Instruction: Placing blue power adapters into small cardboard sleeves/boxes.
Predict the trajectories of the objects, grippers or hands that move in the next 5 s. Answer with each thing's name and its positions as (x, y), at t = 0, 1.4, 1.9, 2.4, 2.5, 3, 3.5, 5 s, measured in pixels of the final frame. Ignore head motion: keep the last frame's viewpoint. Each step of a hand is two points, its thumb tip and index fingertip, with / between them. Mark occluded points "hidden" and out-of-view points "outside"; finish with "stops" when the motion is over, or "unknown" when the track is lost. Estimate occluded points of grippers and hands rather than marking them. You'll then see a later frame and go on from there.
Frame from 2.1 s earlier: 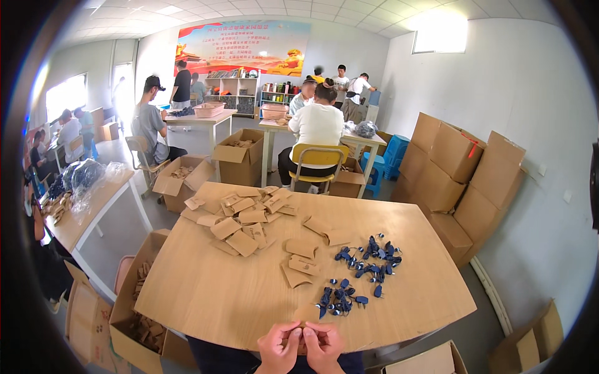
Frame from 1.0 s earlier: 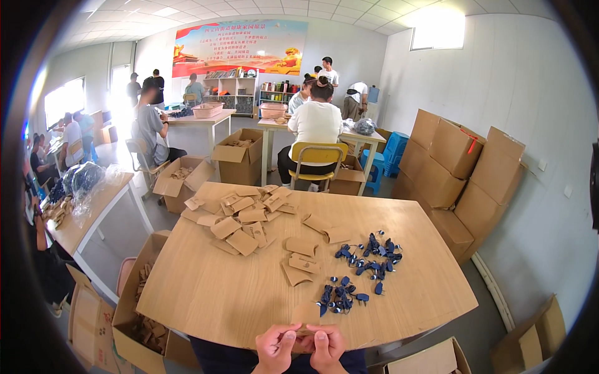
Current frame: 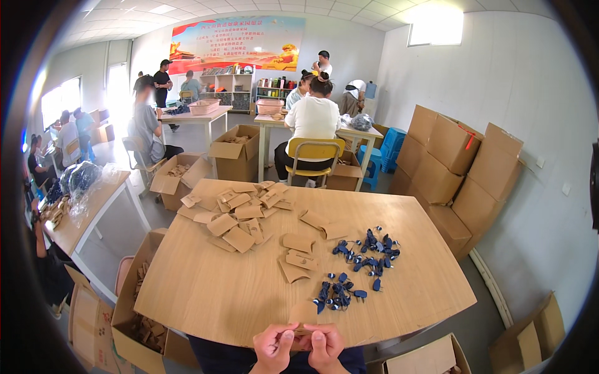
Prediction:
small brown cardboard sleeve: (300, 338) (319, 350) (324, 359) (337, 317) (340, 319) (331, 353) (343, 337) (363, 369)
left hand: (292, 330)/(293, 327) (302, 355)/(295, 354) (322, 355)/(321, 323) (330, 346)/(335, 328) (330, 344)/(341, 329) (322, 355)/(344, 323) (337, 331)/(344, 328) outside/(359, 349)
right hand: (315, 331)/(308, 325) (297, 359)/(294, 362) (305, 358)/(307, 344) (326, 339)/(320, 318) (331, 340)/(328, 316) (349, 336)/(348, 329) (347, 337)/(348, 333) outside/(344, 370)

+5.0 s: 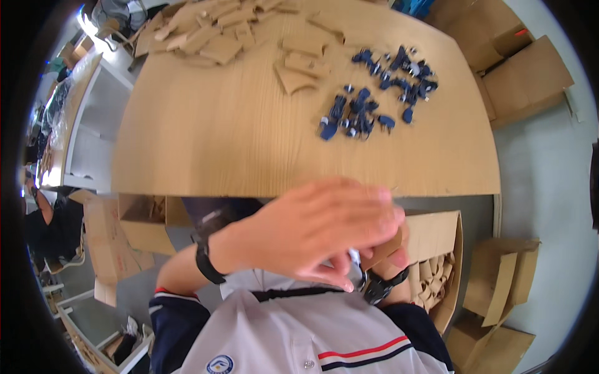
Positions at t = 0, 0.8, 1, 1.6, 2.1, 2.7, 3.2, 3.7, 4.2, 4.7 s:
small brown cardboard sleeve: (295, 80) (295, 80) (295, 80) (295, 80) (295, 80) (295, 80) (276, 82) (256, 84) (283, 149) (279, 190)
blue coiled earphones with plug: (360, 119) (360, 119) (360, 119) (379, 103) (401, 84) (384, 105) (446, 56) (457, 25) (468, 185) (282, 200)
left hand: (355, 264)/(389, 217) (301, 176)/(302, 140) (293, 181)/(294, 147) (289, 180)/(289, 150) (325, 162)/(324, 101) (360, 96)/(359, 106) (312, 108)/(313, 83) (250, 97)/(253, 80) (322, 165)/(316, 147) (318, 210)/(321, 173)
right hand: (384, 268)/(356, 239) (452, 282)/(460, 291) (462, 258)/(474, 257) (338, 117)/(322, 99) (457, 49)/(451, 38) (376, 116)/(384, 80) (437, 50)/(440, 27) (451, 5)/outside (458, 257)/(516, 132) (291, 203)/(256, 182)

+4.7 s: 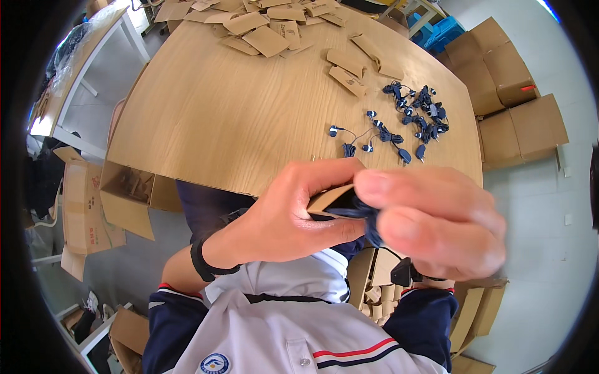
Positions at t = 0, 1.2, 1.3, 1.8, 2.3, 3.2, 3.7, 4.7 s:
small brown cardboard sleeve: (335, 202) (320, 189) (316, 188) (341, 210) (341, 177) (394, 190) (397, 200) (408, 198)
blue coiled earphones with plug: (369, 217) (333, 182) (325, 179) hidden hidden hidden hidden hidden
left hand: (364, 226)/(372, 193) (342, 216)/(341, 205) (344, 208)/(343, 201) (350, 224)/(345, 214) (337, 129)/(377, 144) (354, 250)/(358, 246) (381, 208)/(352, 205) (362, 215)/(388, 205)
right hand: (397, 223)/(402, 206) (338, 191)/(341, 173) (335, 193)/(332, 173) (357, 219)/(355, 197) (345, 191)/(354, 167) (370, 239)/(349, 146) (339, 203)/(351, 171) (378, 203)/(383, 165)

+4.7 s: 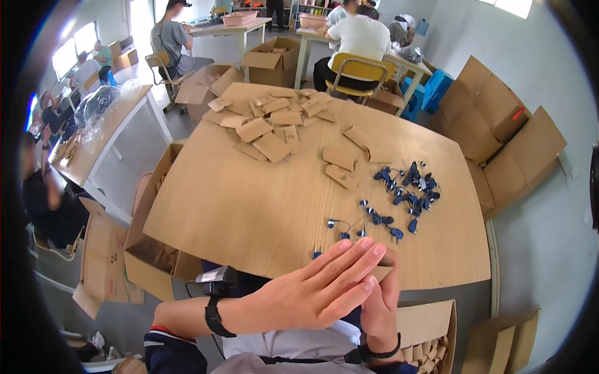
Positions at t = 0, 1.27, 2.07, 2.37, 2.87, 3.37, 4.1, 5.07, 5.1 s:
small brown cardboard sleeve: (379, 272) (318, 266) (339, 279) (340, 248) (336, 246) (366, 297) hidden (440, 337) (440, 337)
left hand: (349, 288)/(362, 279) (307, 276)/(312, 247) (347, 281)/(353, 254) (333, 265)/(342, 250) (333, 262)/(339, 253) (351, 279)/(361, 286) (368, 323)/(375, 312) outside outside
right hand: (362, 277)/(366, 248) (323, 284)/(344, 266) (351, 279)/(356, 263) (338, 274)/(348, 259) (347, 276)/(357, 264) (342, 290)/(347, 276) (370, 333)/(347, 307) (428, 343)/(435, 335) (421, 345)/(430, 337)

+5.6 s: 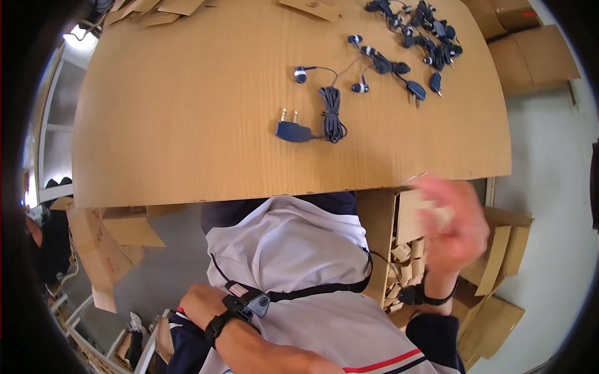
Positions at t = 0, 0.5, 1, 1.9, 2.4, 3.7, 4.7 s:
small brown cardboard sleeve: (311, 8) (311, 8) (311, 8) (311, 8) (311, 8) (274, 28) (343, 238)
blue coiled earphones with plug: (329, 115) (360, 142) (394, 175) (409, 195) (427, 162) hidden (417, 193)
left hand: outside (288, 233)/(272, 220) (361, 176)/(384, 118) (352, 185)/(335, 203) (357, 179)/(342, 185) (249, 59)/(266, 30) (412, 246)/(411, 183)
right hand: (425, 203)/(437, 174) (334, 110)/(328, 81) (505, 153)/(473, 110) (422, 234)/(445, 137) (449, 169)/(452, 147) unknown

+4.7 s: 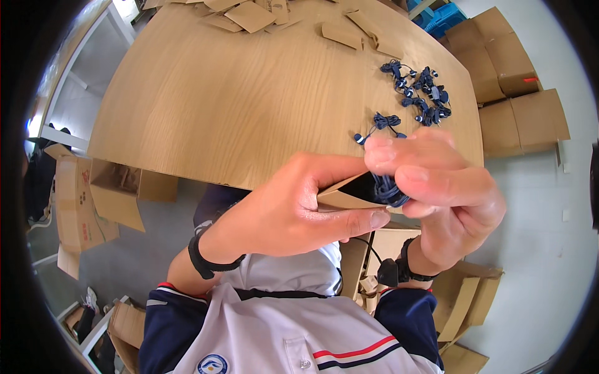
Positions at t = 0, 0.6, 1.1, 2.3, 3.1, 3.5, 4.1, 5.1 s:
small brown cardboard sleeve: (348, 194) (351, 194) (335, 197) (384, 186) (387, 208) (361, 223) (389, 173) (354, 188)
blue coiled earphones with plug: (389, 188) (377, 192) hidden hidden hidden hidden hidden hidden
left hand: (384, 224)/(386, 189) (374, 223)/(374, 197) (338, 214)/(344, 203) (363, 186)/(368, 154) (354, 238)/(323, 205) (364, 218)/(375, 165) (358, 212)/(381, 209) (358, 182)/(363, 175)
right hand: (423, 204)/(412, 180) (374, 210)/(377, 194) (350, 201)/(346, 183) (408, 199)/(409, 177) (345, 232)/(330, 214) (319, 225)/(329, 196) (367, 191)/(379, 149) (358, 196)/(362, 186)

